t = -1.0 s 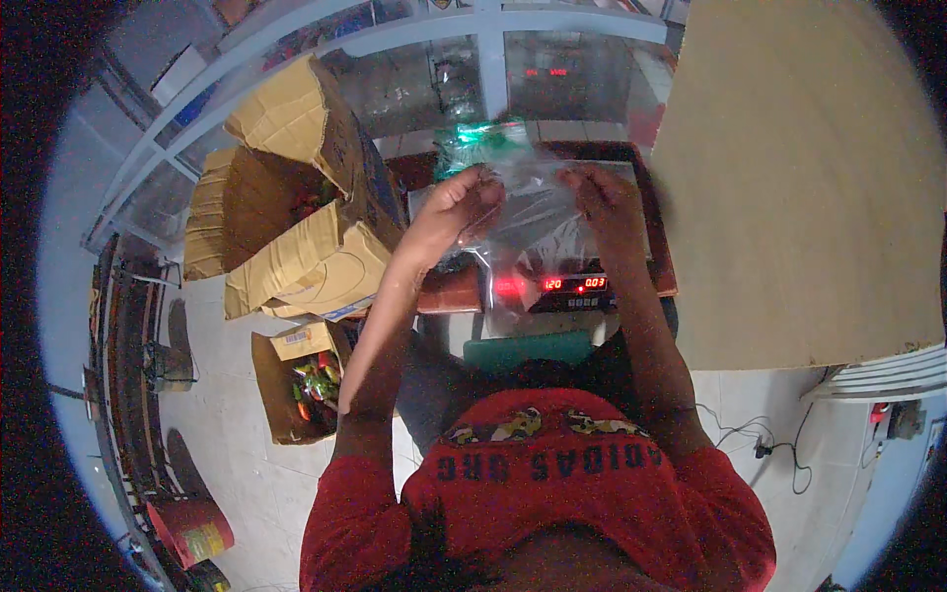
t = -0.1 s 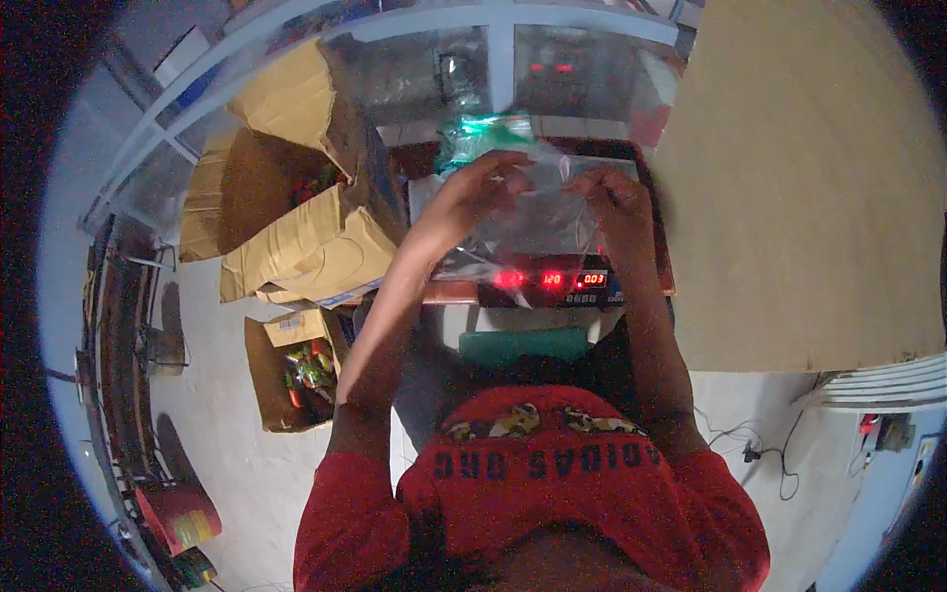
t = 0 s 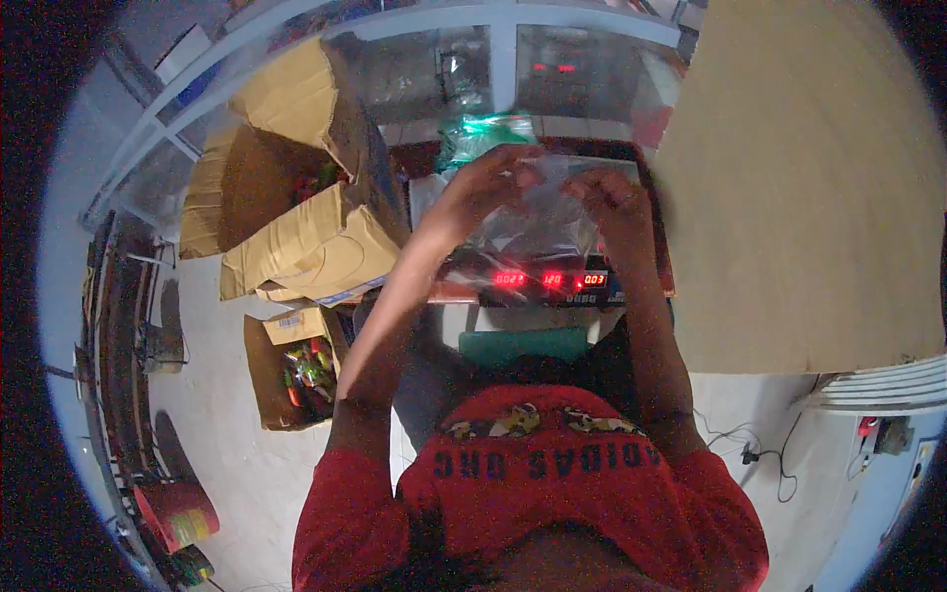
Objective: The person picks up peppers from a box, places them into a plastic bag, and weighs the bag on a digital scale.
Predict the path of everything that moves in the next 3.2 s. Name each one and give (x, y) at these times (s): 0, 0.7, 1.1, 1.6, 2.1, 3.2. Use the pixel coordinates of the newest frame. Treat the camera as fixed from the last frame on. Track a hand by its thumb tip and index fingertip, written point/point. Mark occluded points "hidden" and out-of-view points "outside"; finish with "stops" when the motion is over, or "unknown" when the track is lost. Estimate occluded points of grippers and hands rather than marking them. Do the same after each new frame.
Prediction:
left hand: (531, 183)/(542, 153) (544, 176)/(542, 182) (538, 178)/(539, 178) (499, 154)/(499, 166) (497, 151)/(489, 175) (487, 158)/(485, 172)
right hand: (577, 185)/(577, 195) (567, 191)/(572, 199) (569, 192)/(575, 203) (606, 182)/(598, 195) (608, 171)/(605, 179) (600, 179)/(593, 192)

